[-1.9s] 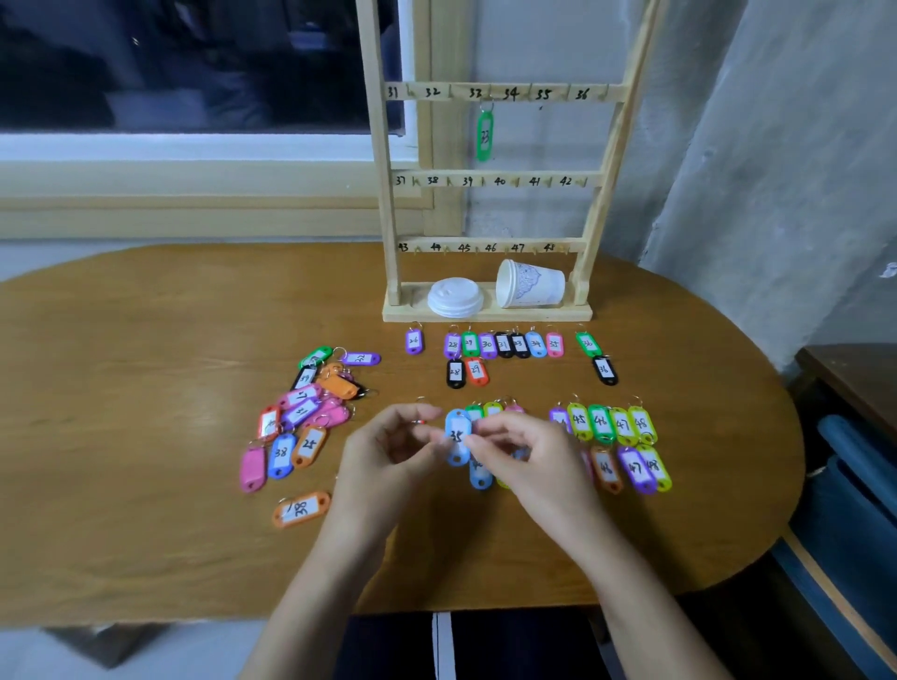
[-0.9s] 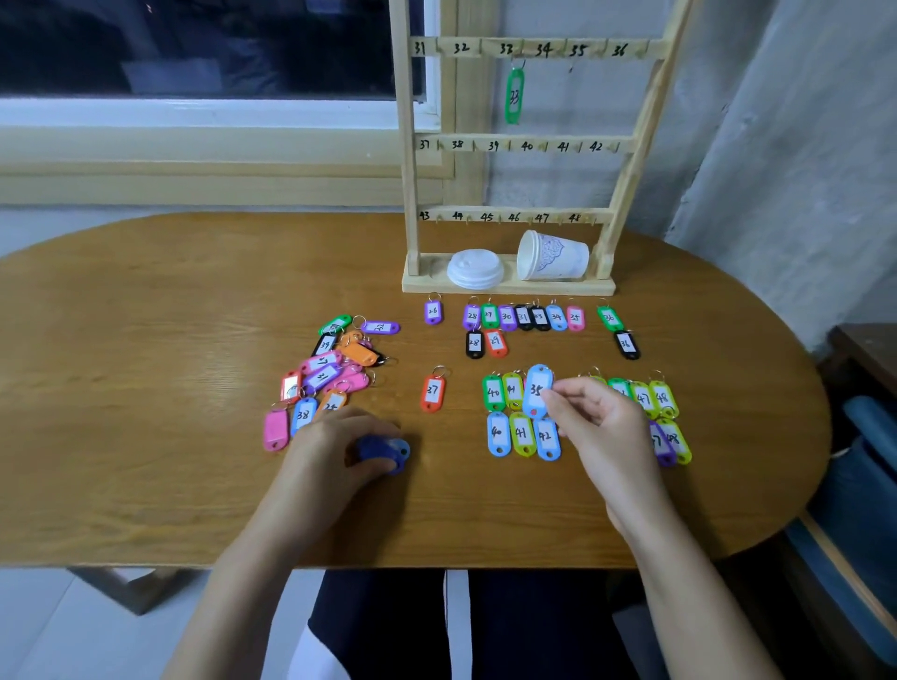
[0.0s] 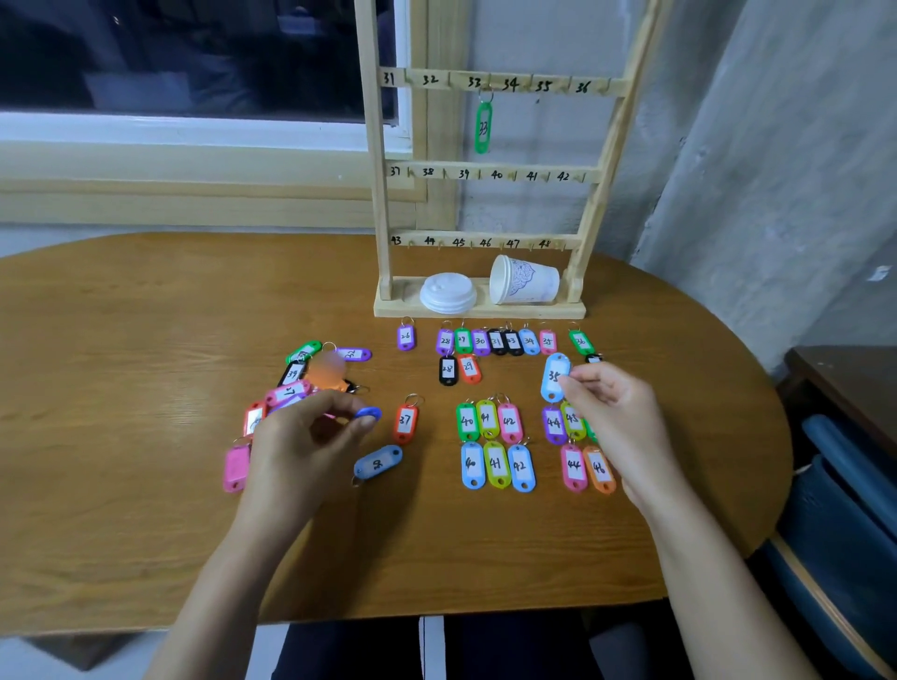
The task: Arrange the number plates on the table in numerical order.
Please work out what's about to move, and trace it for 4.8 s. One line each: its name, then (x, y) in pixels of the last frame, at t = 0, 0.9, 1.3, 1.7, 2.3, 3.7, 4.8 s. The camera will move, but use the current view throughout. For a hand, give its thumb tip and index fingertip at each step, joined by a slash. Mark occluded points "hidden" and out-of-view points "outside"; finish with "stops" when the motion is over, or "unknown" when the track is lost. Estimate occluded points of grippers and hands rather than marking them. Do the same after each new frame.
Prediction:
blue key tag 45: (367, 415) (413, 396) (422, 409) (442, 418) (460, 424) (519, 376) (613, 425)
light blue key tag 30: (377, 461) (377, 461) (377, 461) (377, 461) (372, 462) (408, 382) (488, 383)
left hand: (370, 422)/(367, 420) (412, 390)/(412, 364) (409, 399)/(413, 386) (364, 426)/(365, 409) (382, 458)/(392, 444) (409, 394)/(400, 388) (484, 399)/(477, 389)
right hand: (560, 378)/(557, 375) (563, 349)/(566, 340) (454, 396)/(449, 397) (452, 430)/(450, 422) (467, 434)/(466, 421) (530, 385)/(526, 375) (621, 438)/(620, 421)

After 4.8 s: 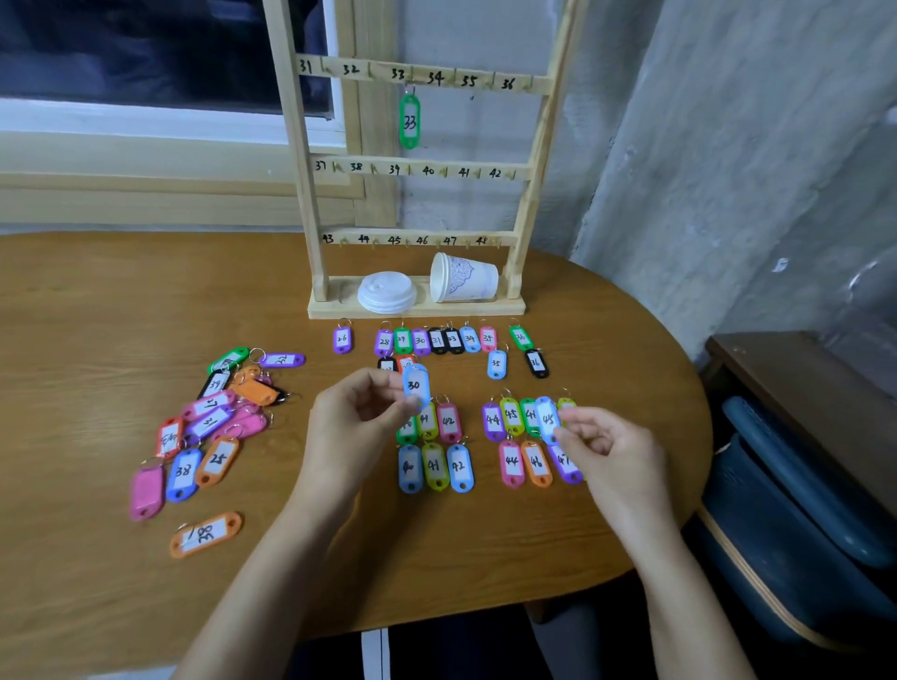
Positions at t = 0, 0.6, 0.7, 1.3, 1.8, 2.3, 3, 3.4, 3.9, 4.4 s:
blue key tag 45: (548, 419) (522, 460) (514, 459) (523, 461) (526, 450) (525, 458) stops
light blue key tag 30: (416, 386) (407, 403) (405, 402) (403, 409) (384, 417) (384, 435) (416, 452) (461, 465) (489, 477) (464, 454)
orange key tag 38: (206, 534) (206, 534) (206, 534) (206, 534) (206, 534) (206, 534) hidden hidden (365, 452) (373, 431)
left hand: (419, 401)/(410, 391) (411, 418)/(405, 404) (407, 417)/(403, 404) (406, 425)/(399, 411) (386, 434)/(382, 420) (379, 450)/(373, 431) (234, 546)/(245, 515) (273, 514)/(291, 494) (347, 459)/(356, 441) (358, 437)/(366, 431)
right hand: (557, 431)/(555, 415) (528, 467)/(527, 449) (523, 465)/(522, 448) (533, 462)/(541, 446) (508, 493)/(505, 476) (403, 451)/(397, 434) (422, 463)/(422, 458) (466, 475)/(469, 462) (493, 489)/(499, 477) (469, 466)/(471, 454)

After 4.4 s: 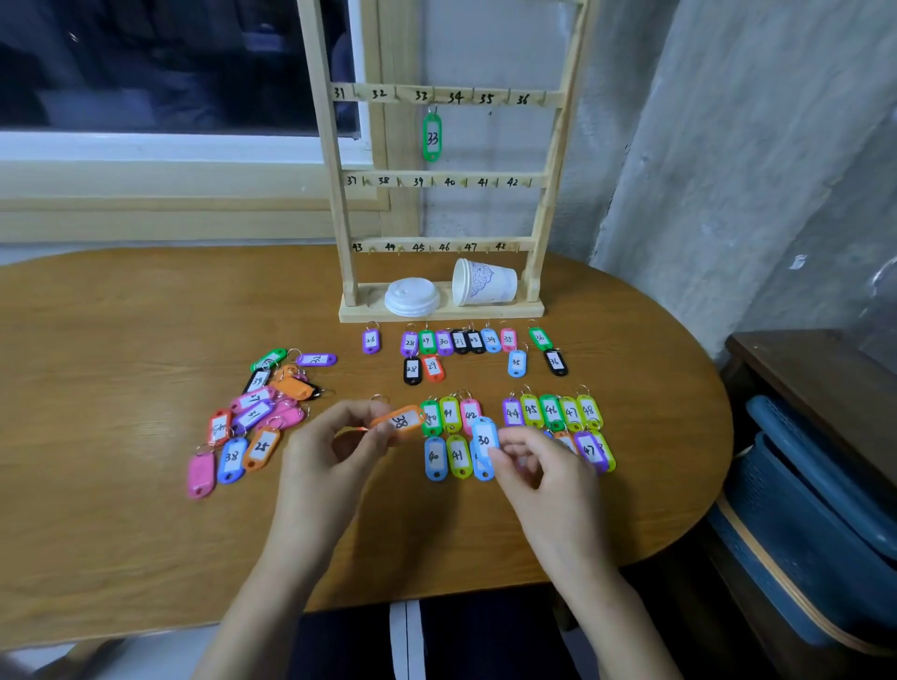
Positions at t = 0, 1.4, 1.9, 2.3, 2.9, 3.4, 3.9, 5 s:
light blue key tag 30: (485, 440) (450, 294) (455, 360) (444, 365) stops
orange key tag 38: (399, 421) (339, 305) (350, 317) (367, 327) (423, 337) (400, 385) (382, 416) (378, 416)
orange key tag 25: (262, 447) (262, 447) (262, 447) (262, 447) (262, 447) (262, 447) (262, 447) (288, 470)
left hand: (387, 422)/(394, 416) (339, 311)/(344, 317) (350, 329)/(351, 323) (359, 341)/(359, 329) (334, 358)/(336, 351) (295, 406)/(289, 398) (254, 427)/(251, 412) (239, 463)/(221, 448)
right hand: (489, 452)/(491, 441) (455, 297)/(452, 294) (459, 346)/(457, 344) (427, 338)/(420, 334) (427, 342)/(424, 338) (408, 388)/(410, 387) (380, 396)/(387, 380) (283, 473)/(286, 451)

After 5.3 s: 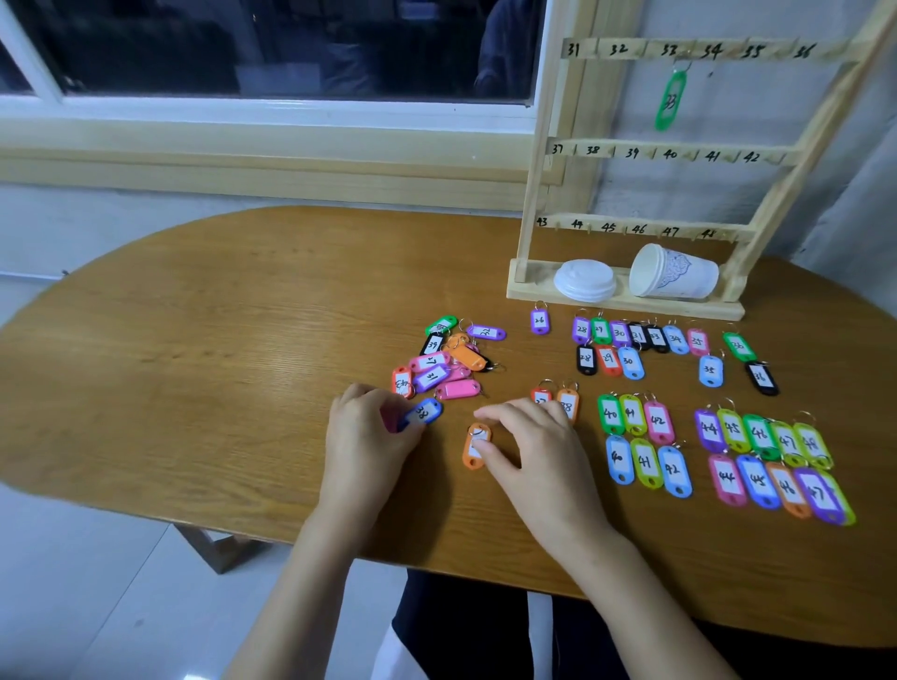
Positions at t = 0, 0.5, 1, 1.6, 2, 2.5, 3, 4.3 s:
orange key tag 25: (476, 444) (476, 444) (479, 434) (499, 415) (522, 411) (548, 355) (555, 319) (518, 316)
blue key tag 38: (422, 414) (491, 404) (594, 394) (567, 456) (570, 464) stops
orange key tag 34: (468, 358) (468, 358) (468, 358) (468, 358) (468, 358) (467, 360) (475, 354) (461, 324)
left hand: (420, 421)/(411, 412) (480, 403)/(473, 409) (493, 443)/(490, 422) (501, 417)/(497, 405) (512, 421)/(512, 396) (469, 362)/(476, 352) (474, 354)/(483, 347) (448, 321)/(450, 308)
right hand: (476, 438)/(473, 408) (501, 407)/(497, 391) (608, 382)/(602, 375) (570, 429)/(562, 423) (542, 400)/(539, 391) (555, 344)/(555, 339) (560, 303)/(561, 302) (510, 329)/(501, 322)

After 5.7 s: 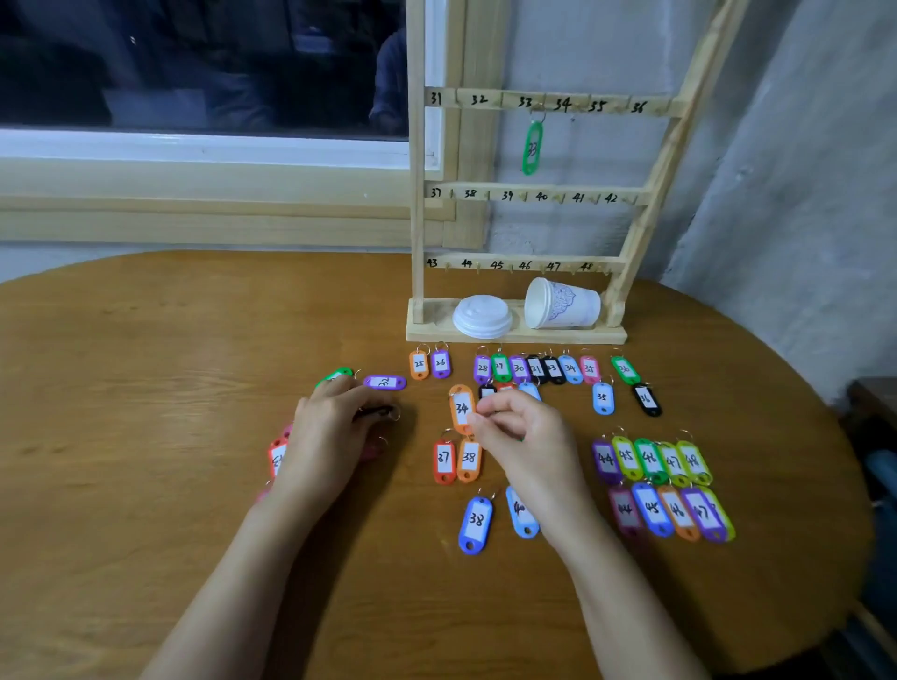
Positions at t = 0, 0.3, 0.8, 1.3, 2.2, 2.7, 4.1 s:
orange key tag 34: (462, 409) (481, 407) (554, 380) (587, 388) (603, 401) stops
black key tag: (376, 411) (392, 393) (470, 358) (487, 359) (487, 367) (483, 367) (515, 374)
left hand: (377, 417)/(392, 400) (390, 395)/(401, 386) (463, 367)/(470, 356) (483, 360)/(486, 349) (479, 371)/(486, 357) (475, 369)/(482, 357) (491, 383)/(493, 365)
right hand: (467, 414)/(470, 410) (484, 413)/(488, 407) (560, 384)/(559, 378) (592, 384)/(595, 379) (603, 380)/(600, 375) (562, 388)/(562, 370) (524, 373)/(523, 368)

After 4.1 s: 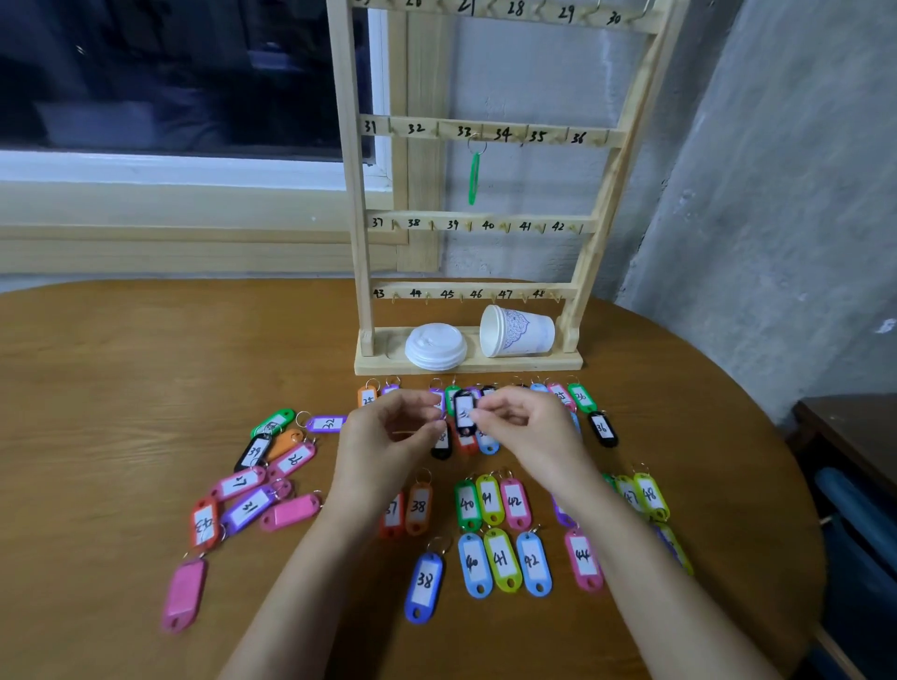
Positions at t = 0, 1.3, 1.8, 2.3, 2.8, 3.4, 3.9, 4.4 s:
black key tag: (465, 412) (511, 405) stops
pink key tag: (292, 512) (290, 513) (346, 484) (423, 455) (426, 458) (428, 493) (409, 508) (401, 511)
left hand: (438, 425)/(440, 406) (299, 510)/(313, 491) (350, 481)/(356, 459) (404, 455)/(419, 440) (405, 456)/(420, 438) (408, 495)/(411, 484) (285, 491)/(292, 476) (266, 499)/(274, 478)
right hand: (473, 412)/(472, 407) (395, 504)/(382, 498) (531, 447)/(526, 434) (560, 449)/(558, 436) (565, 443)/(561, 427) (432, 483)/(431, 465) (426, 489)/(420, 467) (418, 505)/(411, 470)

